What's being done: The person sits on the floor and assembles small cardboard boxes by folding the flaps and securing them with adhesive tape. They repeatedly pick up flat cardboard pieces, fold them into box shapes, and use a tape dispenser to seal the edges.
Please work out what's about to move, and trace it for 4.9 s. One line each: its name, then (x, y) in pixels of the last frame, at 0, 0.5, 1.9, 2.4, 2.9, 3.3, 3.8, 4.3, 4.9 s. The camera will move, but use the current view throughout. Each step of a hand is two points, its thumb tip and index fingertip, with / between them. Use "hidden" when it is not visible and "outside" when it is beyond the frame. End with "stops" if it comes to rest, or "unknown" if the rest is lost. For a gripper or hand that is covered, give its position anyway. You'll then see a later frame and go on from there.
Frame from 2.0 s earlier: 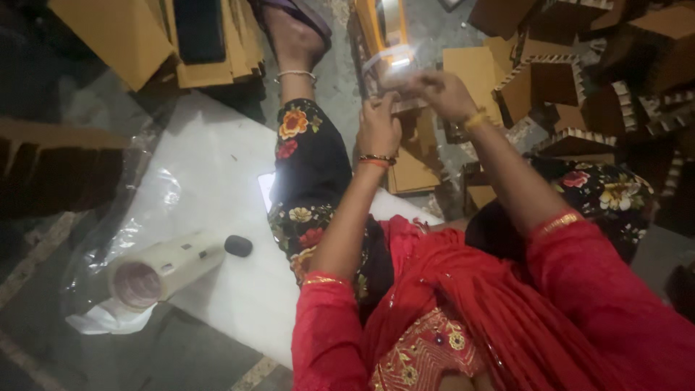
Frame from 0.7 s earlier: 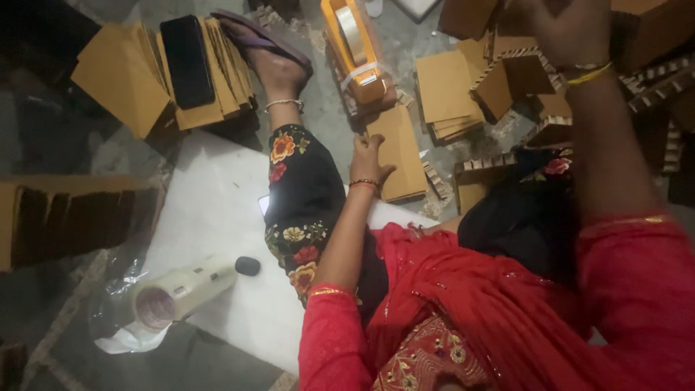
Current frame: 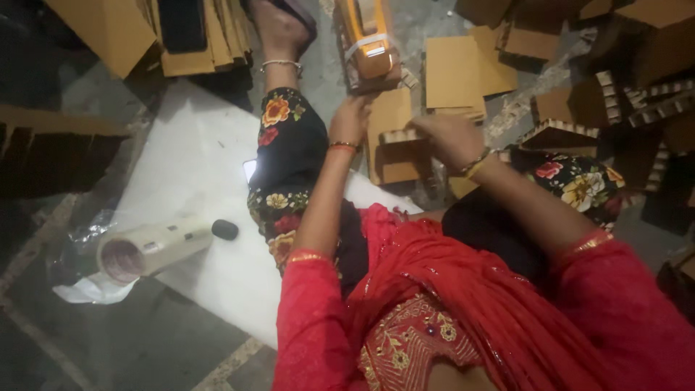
folded honeycomb cardboard piece: (404, 154) (402, 136) (397, 152) (409, 135) (397, 125) (398, 121) (398, 117) (405, 130) (390, 117)
flat cardboard sheet: (452, 72) (452, 72) (412, 141) (405, 114) hidden hidden hidden hidden hidden
left hand: (367, 114)/(366, 102) (382, 107)/(377, 91) (381, 135)/(392, 115) (392, 138)/(398, 116) (375, 107)/(384, 92) (380, 104)/(382, 97) (384, 105)/(384, 100) (387, 129)/(392, 120) (364, 149)/(344, 146)
right hand: (424, 137)/(415, 126) (416, 136)/(397, 115) (421, 145)/(431, 120) (419, 132)/(416, 109) (381, 39)/(389, 42) (398, 114)/(402, 117) (390, 76)/(403, 81) (415, 103)/(407, 102) (404, 106)/(400, 87)

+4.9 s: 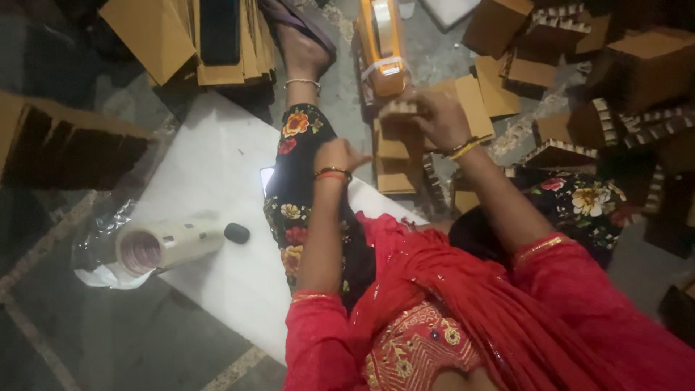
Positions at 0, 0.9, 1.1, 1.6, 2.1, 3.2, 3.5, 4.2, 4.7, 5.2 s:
folded honeycomb cardboard piece: (400, 126) (402, 132) (402, 132) (406, 136) (409, 133) (401, 127) (404, 124) (408, 136) (442, 133) hidden
folded honeycomb cardboard piece: (552, 37) (552, 37) (552, 37) (552, 37) (552, 37) (552, 37) (552, 37) (552, 37) (552, 37) (541, 49)
left hand: (373, 158)/(353, 153) (385, 128)/(391, 108) (384, 127)/(390, 108) (386, 128)/(396, 113) (390, 139)/(399, 123) (386, 131)/(385, 113) (386, 132)/(387, 114) (390, 148)/(394, 129) (375, 139)/(375, 131) (380, 163)/(366, 120)
right hand: (413, 118)/(411, 100) (402, 79)/(405, 84) (408, 126)/(411, 135) (403, 99)/(412, 98) (411, 116)/(415, 102) (404, 134)/(414, 142) (406, 121)/(413, 102) (424, 117)/(417, 115) (470, 101)/(472, 100) (544, 75)/(560, 38)

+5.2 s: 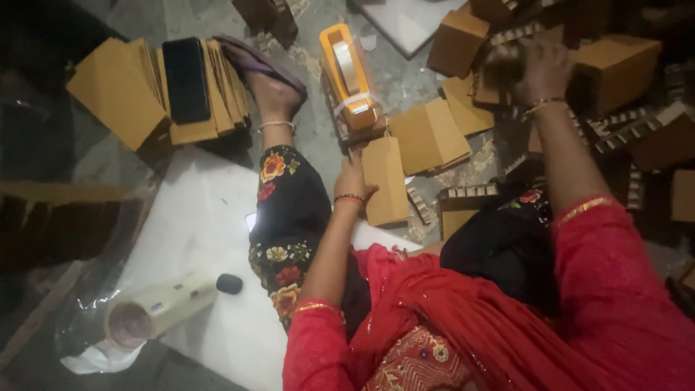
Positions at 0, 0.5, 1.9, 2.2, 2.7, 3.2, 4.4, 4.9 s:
folded honeycomb cardboard piece: (510, 63) (398, 203) (390, 196) (391, 173) (395, 170) (403, 167) (366, 147) (366, 149)
flat cardboard sheet: (416, 138) (416, 138) (395, 180) (390, 156) (393, 150) (398, 145) hidden hidden
left hand: (376, 190)/(356, 151) (369, 167)/(361, 149) (375, 172)/(376, 155) (379, 189)/(378, 159) (380, 175)/(364, 148) (383, 179)/(381, 149) (347, 146)/(356, 128) (351, 149)/(358, 128)
right hand: (520, 83)/(527, 48) (422, 174)/(406, 169) (411, 186)/(414, 165) (402, 180)/(402, 142) (404, 177)/(397, 157) (401, 177)/(395, 161) (388, 148)/(396, 145) (370, 122)/(377, 122)

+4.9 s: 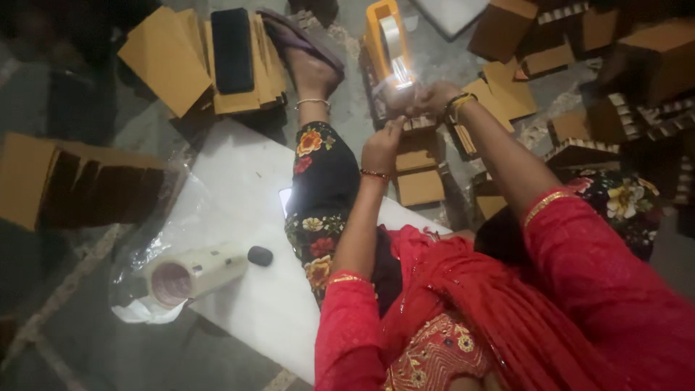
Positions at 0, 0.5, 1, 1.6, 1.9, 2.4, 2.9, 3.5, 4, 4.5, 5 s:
folded honeycomb cardboard piece: (416, 138) (409, 147) (412, 154) (410, 161) (410, 156) (409, 152) (405, 153) (414, 145) (410, 145) (413, 142) (404, 140)
left hand: (391, 139)/(401, 117) (380, 156)/(380, 141) (385, 189)/(369, 156) (387, 160)/(389, 142) (385, 157)/(387, 140) (386, 150)/(385, 130) (391, 150)/(389, 131) (389, 145)/(398, 126) (394, 145)/(405, 135) (397, 149)/(403, 119) (388, 143)/(389, 123)
right hand: (412, 113)/(418, 113) (428, 142)/(430, 127) (432, 149)/(425, 124) (436, 134)/(440, 129) (455, 141)/(453, 136) (431, 137)/(429, 120) (398, 88)/(404, 91) (420, 141)/(436, 130) (419, 123)/(425, 118) (419, 148)/(418, 127) (395, 78)/(402, 73)

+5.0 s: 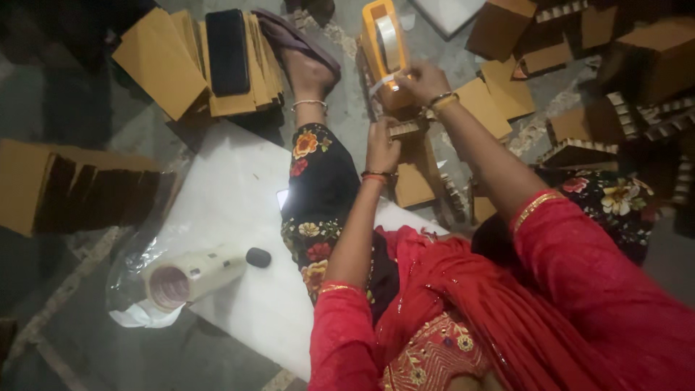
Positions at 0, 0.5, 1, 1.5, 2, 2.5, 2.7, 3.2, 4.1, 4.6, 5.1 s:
folded honeycomb cardboard piece: (408, 139) (417, 135) (412, 142) (437, 152) (415, 11) hidden hidden hidden hidden hidden hidden
folded honeycomb cardboard piece: (546, 58) (546, 58) (546, 58) (546, 58) (546, 58) (546, 58) (557, 43) (436, 145) (407, 146) (431, 157) (439, 153)
flat cardboard sheet: (480, 109) (480, 109) (480, 109) (480, 109) (480, 109) (480, 109) (480, 109) (480, 109) (480, 109) (495, 99) (487, 116)
left hand: (392, 142)/(393, 123) (400, 141)/(396, 123) (398, 144)/(396, 126) (415, 164)/(417, 146) (395, 175)/(393, 167) (398, 158)/(386, 149) (398, 146)/(395, 137) (382, 134)/(377, 125) (389, 133)/(384, 128) (399, 162)/(406, 146) (402, 159)/(407, 141)
right hand: (399, 77)/(405, 73) (423, 142)/(431, 143) (408, 118)/(418, 118) (462, 153)/(451, 136) (460, 41)/(466, 31) (532, 73)/(531, 24) (552, 40)/(555, 34) (454, 139)/(446, 126) (416, 162)/(398, 152) (449, 133)/(454, 105) (477, 136)/(506, 95)

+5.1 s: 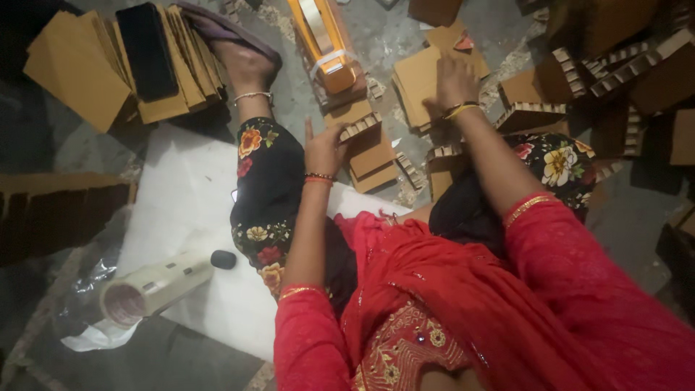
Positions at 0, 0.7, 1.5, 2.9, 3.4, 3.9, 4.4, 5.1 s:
folded honeycomb cardboard piece: (366, 144) (365, 142) (362, 135) (359, 133) (342, 108) (348, 136) (354, 136) (357, 129)
flat cardboard sheet: (424, 85) (409, 91) (357, 113) hidden hidden hidden hidden hidden
left hand: (347, 143)/(348, 124) (349, 136)/(348, 122) (345, 137)/(347, 119) (335, 128)/(345, 108) (322, 124)/(316, 107) (344, 154)/(317, 125) (339, 131)/(340, 111) (338, 125)/(344, 104)
right hand: (425, 102)/(447, 53) (426, 101)/(424, 87) (376, 131)/(375, 104) (352, 105)/(355, 99) (373, 104)/(368, 104) (365, 120)/(351, 106) (325, 57)/(337, 59) (354, 98)/(354, 89)

